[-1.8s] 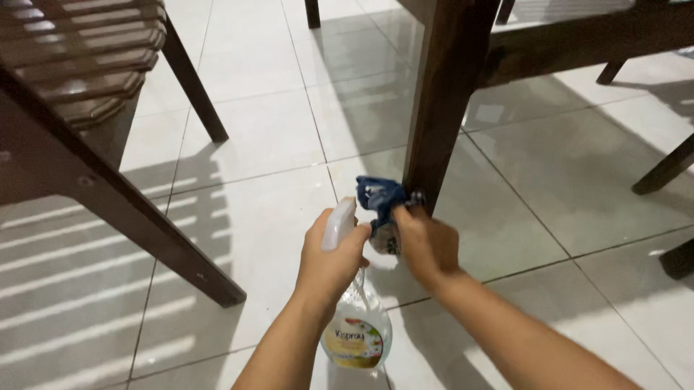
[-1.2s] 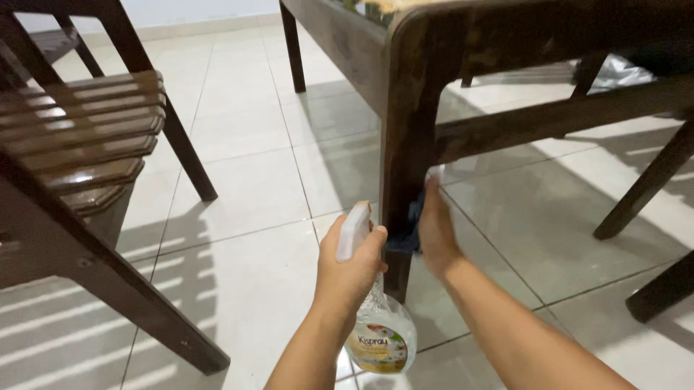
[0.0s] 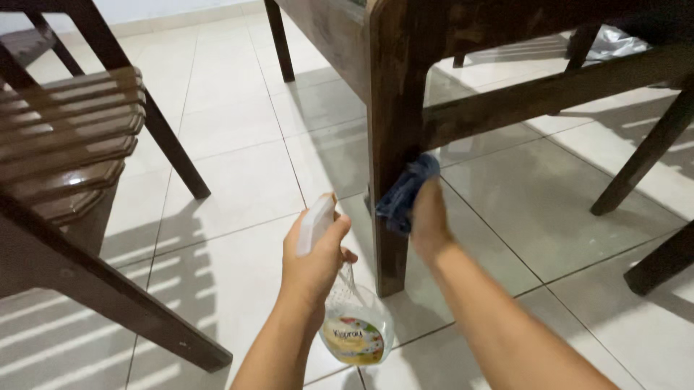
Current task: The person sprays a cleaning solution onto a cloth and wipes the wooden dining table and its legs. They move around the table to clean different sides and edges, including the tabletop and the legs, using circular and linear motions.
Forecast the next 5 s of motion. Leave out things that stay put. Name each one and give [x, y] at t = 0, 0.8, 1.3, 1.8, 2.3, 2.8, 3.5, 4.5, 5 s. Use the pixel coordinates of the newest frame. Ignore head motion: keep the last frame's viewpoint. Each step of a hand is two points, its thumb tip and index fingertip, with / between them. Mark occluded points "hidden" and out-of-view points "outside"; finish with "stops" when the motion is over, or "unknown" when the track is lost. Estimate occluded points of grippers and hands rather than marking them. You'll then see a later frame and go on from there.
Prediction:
clear spray bottle with white trigger head: [346, 295] [344, 298] [346, 303] [344, 312] [351, 312] [357, 308] [361, 311] [586, 117] [691, 41]
dark blue patterned cloth: [404, 193] [401, 214] [389, 238] [395, 249] [391, 267] [387, 270] [393, 274] [688, 129] outside
left hand: [346, 216]/[340, 202] [347, 224]/[342, 211] [352, 235]/[350, 225] [350, 252]/[346, 243] [359, 254]/[357, 255] [365, 253]/[365, 246] [370, 251]/[368, 245] [660, 124]/[651, 82] outside
right hand: [434, 164]/[403, 179] [424, 175]/[390, 177] [405, 197]/[382, 221] [407, 214]/[393, 229] [400, 230]/[382, 238] [393, 234]/[375, 244] [399, 243]/[381, 246] [671, 36]/[631, 89] outside

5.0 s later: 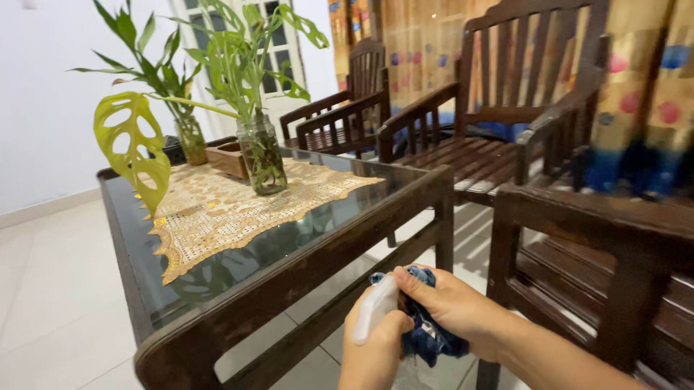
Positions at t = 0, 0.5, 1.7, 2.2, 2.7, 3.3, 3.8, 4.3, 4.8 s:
clear spray bottle with white trigger head: [375, 312] [433, 264] [417, 254] [398, 252] [434, 203] [448, 236] [441, 262] [442, 263] [436, 287]
dark blue patterned cloth: [425, 320] [443, 216] [449, 253] [432, 249] [460, 176] [461, 234] [459, 222] [462, 227] [453, 235]
left hand: [404, 320]/[403, 293] [427, 218]/[424, 211] [428, 255]/[433, 256] [408, 255]/[406, 255] [441, 208]/[429, 187] [454, 208]/[440, 197] [446, 260]/[440, 233] [446, 264]/[438, 241] [445, 267]/[440, 247]
right hand: [397, 268]/[387, 295] [419, 186]/[416, 205] [456, 212]/[432, 236] [425, 222]/[418, 232] [454, 187]/[457, 178] [455, 226]/[459, 219] [449, 224]/[456, 214] [453, 237]/[461, 224] [438, 258]/[463, 234]

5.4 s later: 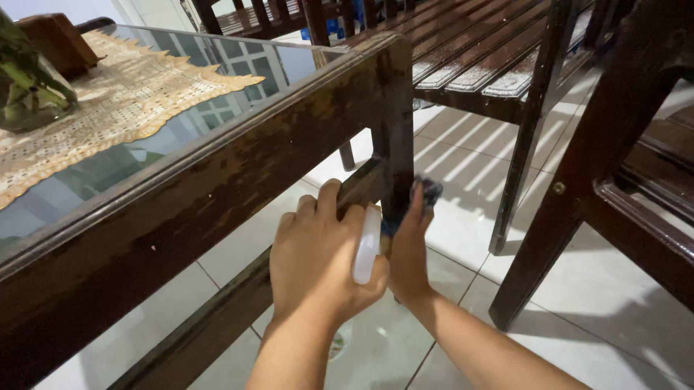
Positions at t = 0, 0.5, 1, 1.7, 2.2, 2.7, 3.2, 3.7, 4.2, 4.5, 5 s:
clear spray bottle with white trigger head: [358, 276] [371, 276] [362, 287] [371, 202] outside hidden hidden hidden hidden hidden hidden
dark blue patterned cloth: [423, 197] [430, 215] [424, 218] [428, 221] outside hidden hidden hidden hidden hidden hidden
left hand: [372, 260]/[363, 212] [384, 261]/[370, 218] [385, 250]/[373, 203] [395, 196]/[382, 164] unknown
right hand: [384, 237]/[425, 199] [394, 250]/[429, 212] [393, 249]/[426, 215] [418, 222]/[412, 223] outside unknown

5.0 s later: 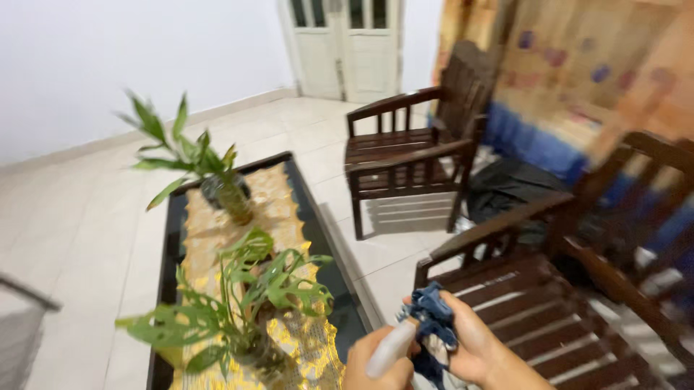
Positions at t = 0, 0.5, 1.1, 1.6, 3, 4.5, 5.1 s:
clear spray bottle with white trigger head: [391, 349] [331, 301] [304, 276] [296, 288] [304, 335] [309, 356] [302, 371]
dark blue patterned cloth: [430, 327] [343, 268] [311, 255] [296, 259] [280, 278] [272, 314] [256, 333]
left hand: [399, 354]/[408, 326] [340, 307]/[341, 302] [313, 274]/[313, 272] [306, 282]/[298, 280] [299, 322]/[287, 325] [275, 355]/[265, 367] [269, 371]/[258, 389]
right hand: [430, 287]/[403, 296] [344, 239]/[329, 256] [300, 229]/[288, 248] [282, 236]/[272, 257] [258, 271]/[267, 286] [267, 351]/[245, 353] [250, 371]/[226, 377]

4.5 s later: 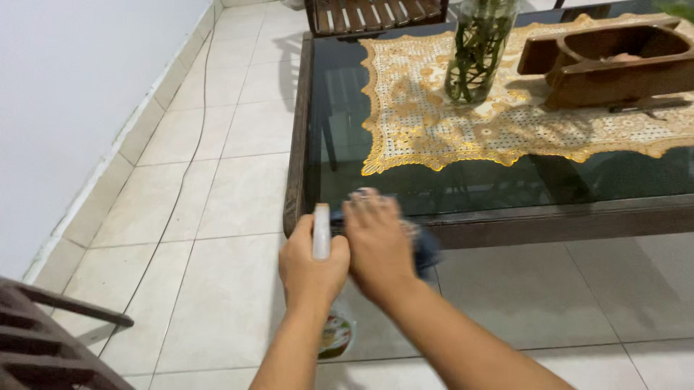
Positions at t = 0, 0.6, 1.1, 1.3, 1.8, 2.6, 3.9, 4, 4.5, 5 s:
clear spray bottle with white trigger head: [330, 298] [319, 288] [319, 317] [315, 319] [302, 358] [300, 369] [298, 338] [316, 350] [303, 299] [297, 291]
dark blue patterned cloth: [414, 241] [395, 226] [345, 232] [324, 235] [365, 260] [303, 246] [339, 244] [341, 260] [331, 253] [325, 237]
left hand: [335, 237]/[325, 225] [321, 232]/[307, 221] [317, 253]/[308, 230] [313, 250]/[308, 232] [282, 315]/[269, 286] [311, 350]/[296, 310] [301, 307]/[283, 278] [318, 307]/[298, 275] [297, 267]/[286, 245] [291, 253]/[285, 238]
right hand: [356, 234]/[354, 201] [344, 219]/[339, 189] [415, 212]/[422, 195] [340, 248]/[323, 218] [392, 275]/[367, 250] [334, 261]/[294, 247] [369, 269]/[336, 246] [363, 277]/[329, 253] [346, 272]/[324, 249] [333, 249]/[316, 224]

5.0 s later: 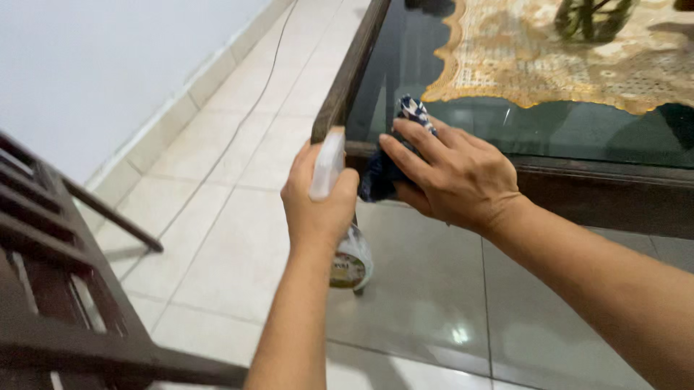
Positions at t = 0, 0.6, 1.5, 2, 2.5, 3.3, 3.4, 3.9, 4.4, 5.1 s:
clear spray bottle with white trigger head: [345, 222] [342, 252] [317, 263] [302, 267] [281, 266] [267, 300] [262, 315] [282, 363] [380, 342] [428, 328]
dark blue patterned cloth: [393, 157] [365, 123] [342, 151] [305, 158] [317, 151] [328, 192] [315, 246] [336, 291] [407, 305] [420, 265]
left hand: [345, 171]/[339, 155] [329, 198]/[312, 152] [315, 211]/[312, 188] [296, 208]/[294, 190] [276, 218]/[272, 180] [267, 253]/[261, 202] [261, 264]/[255, 223] [297, 322]/[300, 277] [389, 303]/[383, 269] [430, 282]/[412, 265]
right hand: [398, 178]/[385, 135] [349, 168]/[346, 120] [365, 158]/[321, 141] [340, 176]/[294, 167] [351, 192]/[303, 173] [345, 231]/[319, 208] [339, 260]/[322, 237] [358, 325]/[335, 296] [412, 295]/[388, 292] [444, 279]/[426, 273]

